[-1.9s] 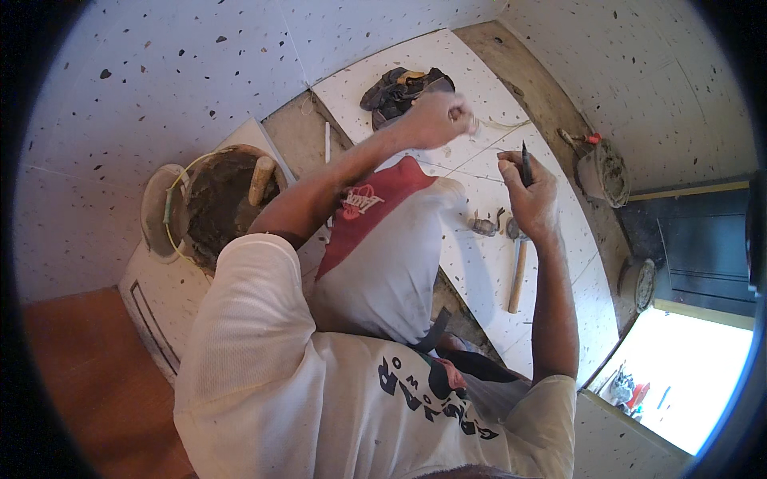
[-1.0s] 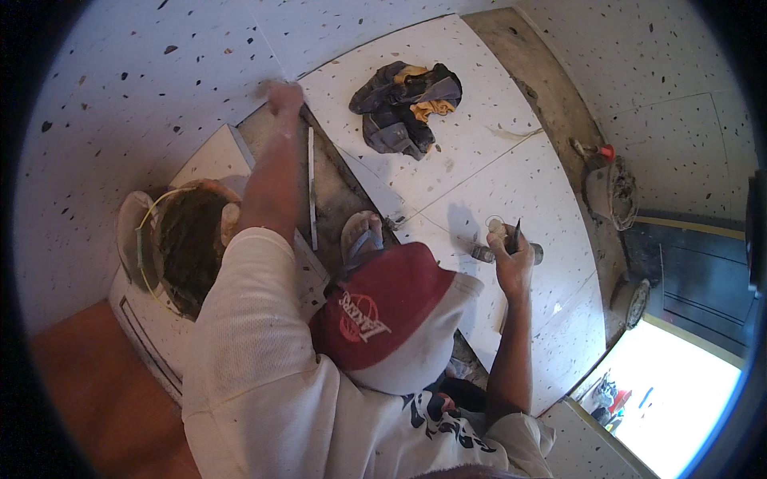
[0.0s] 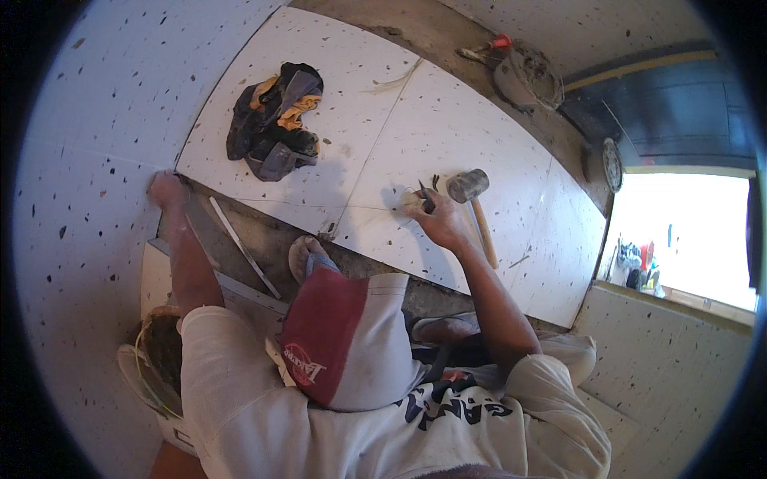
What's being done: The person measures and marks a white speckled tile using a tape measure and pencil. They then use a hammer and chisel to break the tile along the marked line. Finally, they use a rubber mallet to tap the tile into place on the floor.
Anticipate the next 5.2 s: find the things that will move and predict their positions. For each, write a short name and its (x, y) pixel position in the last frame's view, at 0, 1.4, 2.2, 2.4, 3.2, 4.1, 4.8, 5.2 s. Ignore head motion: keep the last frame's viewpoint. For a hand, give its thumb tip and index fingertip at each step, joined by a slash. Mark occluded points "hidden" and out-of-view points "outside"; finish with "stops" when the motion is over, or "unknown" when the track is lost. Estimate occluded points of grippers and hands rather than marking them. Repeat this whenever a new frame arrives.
black pencil: (425, 196) (377, 212) (346, 240) stops
small spool of string: (411, 202) hidden hidden hidden (377, 206) stops
long metal nail: hidden (207, 106) (418, 206) (415, 215) (406, 218) (449, 206) (431, 248) (425, 240)
left hand: (168, 170)/(166, 178) (210, 110)/(201, 118) (405, 194)/(393, 210) (399, 204)/(387, 218) (380, 213)/(371, 222) (311, 168)/(306, 167) (365, 195)/(362, 179) (375, 201)/(369, 190)
right hand: (409, 210)/(420, 198) (392, 205)/(399, 189) (403, 199)/(401, 188) (399, 210)/(398, 202) (411, 202)/(407, 199) (460, 182)/(455, 190) (436, 230)/(443, 221) (428, 227)/(437, 218)

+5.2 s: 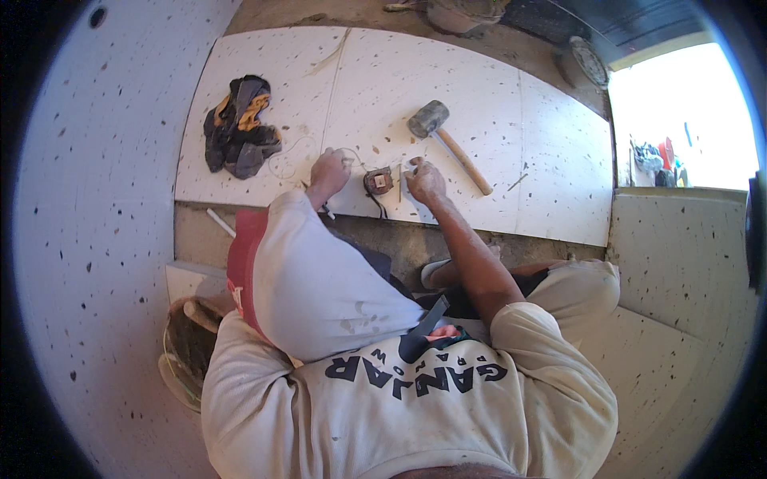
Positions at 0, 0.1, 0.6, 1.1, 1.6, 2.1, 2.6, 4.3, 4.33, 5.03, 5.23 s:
small spool of string: (346, 164) (346, 159) (356, 130) (369, 72) (486, 0) (557, 76) (543, 110) (531, 41) (525, 49) (539, 53) (516, 117)
left hand: (347, 164)/(340, 158) (347, 162)/(341, 155) (350, 136)/(351, 124) (346, 81)/(340, 67) (388, 5)/outside (444, 36)/(440, 14) (462, 65)/(464, 48) (437, 24)/(428, 8) (432, 31)/(425, 15) (480, 18)/(473, 2) (489, 96)/(476, 78)
right hand: (407, 173)/(414, 162) (400, 168)/(407, 157) (358, 134)/(347, 120) (383, 97)/(379, 98) (436, 39)/(417, 30) (526, 22)/(496, 14) (531, 29)/(510, 20) (482, 67)/(465, 52) (488, 62)/(470, 49) (471, 76)/(460, 61) (512, 38)/(495, 30)

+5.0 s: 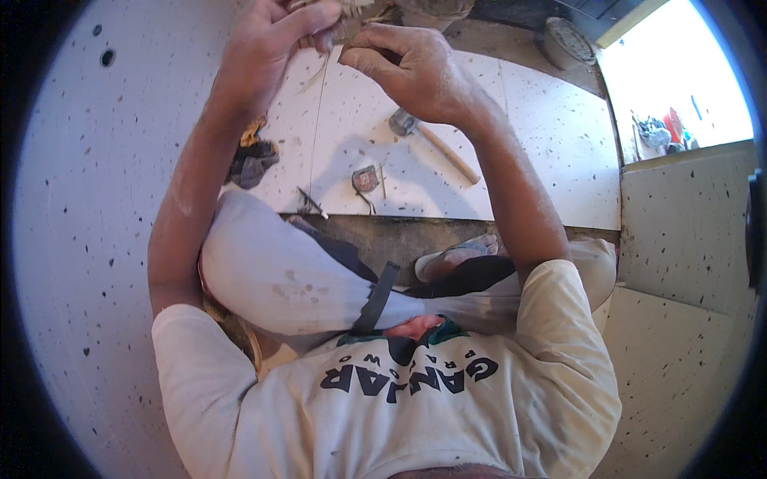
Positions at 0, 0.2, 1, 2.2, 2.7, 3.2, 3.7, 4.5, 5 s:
black pencil: (313, 202) (313, 202) (313, 202) (313, 202) (313, 202) (308, 192) (303, 182) (410, 211) (418, 171)
small spool of string: (348, 12) (361, 64) (370, 76) (340, 94) (405, 137) (443, 142) (589, 193) hidden hidden
wooden-handled steel hammer: hidden hidden hidden hidden hidden (572, 263) (572, 263) (577, 253) (529, 172)
left hand: (328, 10)/(331, 0) (357, 61)/(352, 53) (357, 75)/(354, 68) (341, 97)/(338, 85) (317, 152)/(307, 144) (294, 216)/(285, 215) (296, 194)/(291, 196) (403, 203)/(406, 210) (418, 168)/(409, 171)
right hand: (356, 54)/(356, 46) (382, 13)/(382, 13) (368, 44)/(369, 47) (357, 67)/(361, 67) (408, 140)/(412, 142) (441, 154)/(441, 155) (584, 197)/(590, 191) (570, 247)/(570, 259) (518, 179)/(528, 178)

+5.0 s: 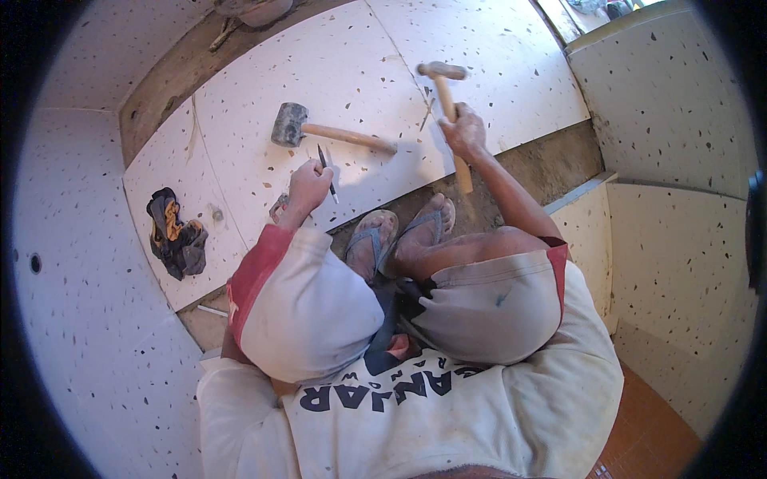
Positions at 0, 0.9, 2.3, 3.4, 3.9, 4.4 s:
black pencil: (327, 174) (309, 168) stops
tape measure: (279, 207) (285, 193) (444, 163) (425, 89) (431, 96) (430, 97)
wooden-handled steel hammer: (449, 110) (368, 99) (404, 115) stops
left hand: (327, 169)/(320, 176) (300, 211)/(282, 189) (434, 173)/(432, 162) (421, 94)/(417, 90) (426, 100)/(422, 95) (425, 103)/(420, 97)
right hand: (443, 120)/(455, 111) (367, 116)/(373, 106) (446, 168)/(437, 175) (563, 214)/(565, 218) stops

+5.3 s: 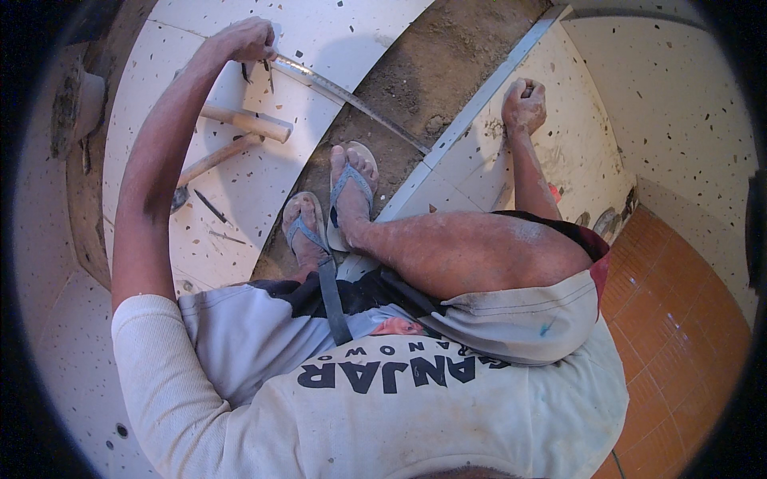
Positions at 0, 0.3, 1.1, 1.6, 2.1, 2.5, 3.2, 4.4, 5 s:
small spool of string: (526, 91) (526, 91) (527, 90) (528, 90) (528, 90) (527, 90) (526, 90) (528, 90) (561, 86)
tape measure: (265, 48) (265, 48) (265, 50) (264, 51) (264, 52) (265, 52) (266, 54) (267, 53) (252, 17)
left hand: (272, 55)/(264, 46) (271, 55)/(262, 50) (269, 54)/(262, 50) (266, 53)/(261, 47) (265, 54)/(260, 47) (267, 54)/(261, 47) (267, 55)/(262, 50) (268, 56)/(263, 51) (259, 24)/(250, 20)
right hand: (522, 81)/(525, 84) (522, 81)/(525, 84) (521, 81)/(524, 84) (523, 81)/(526, 84) (522, 80)/(525, 84) (522, 80)/(525, 83) (521, 80)/(523, 83) (521, 80)/(524, 84) (556, 74)/(557, 80)

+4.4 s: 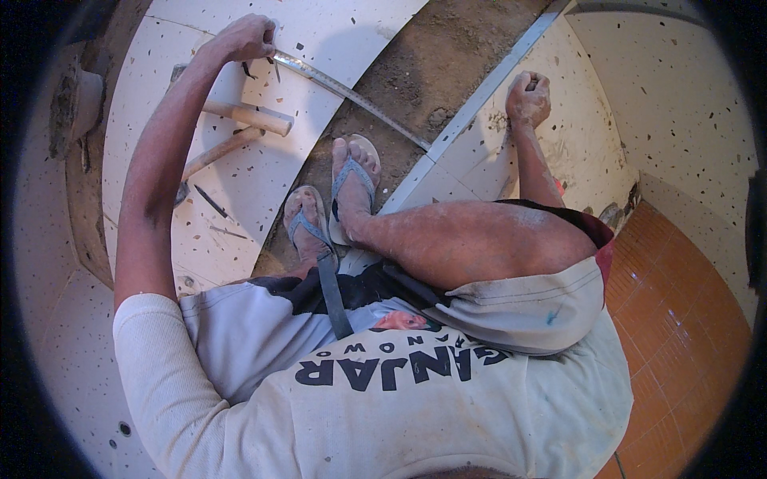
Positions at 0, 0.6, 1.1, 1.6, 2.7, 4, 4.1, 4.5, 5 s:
small spool of string: (532, 84) (565, 80) (561, 83) (560, 84) (560, 84) (557, 80) hidden hidden hidden
tape measure: (267, 46) (252, 10) outside outside outside outside outside (180, 222) (213, 235)
left hand: (268, 49)/(263, 44) (258, 17)/(249, 13) outside outside outside outside outside (195, 202)/(192, 212) (221, 230)/(218, 233)
right hand: (525, 74)/(528, 78) (560, 68)/(561, 74) (556, 72)/(562, 79) (554, 71)/(562, 78) (552, 72)/(563, 78) (552, 67)/(559, 76) (555, 64)/(560, 76) (541, 47)/(551, 52) (361, 114)/(358, 107)

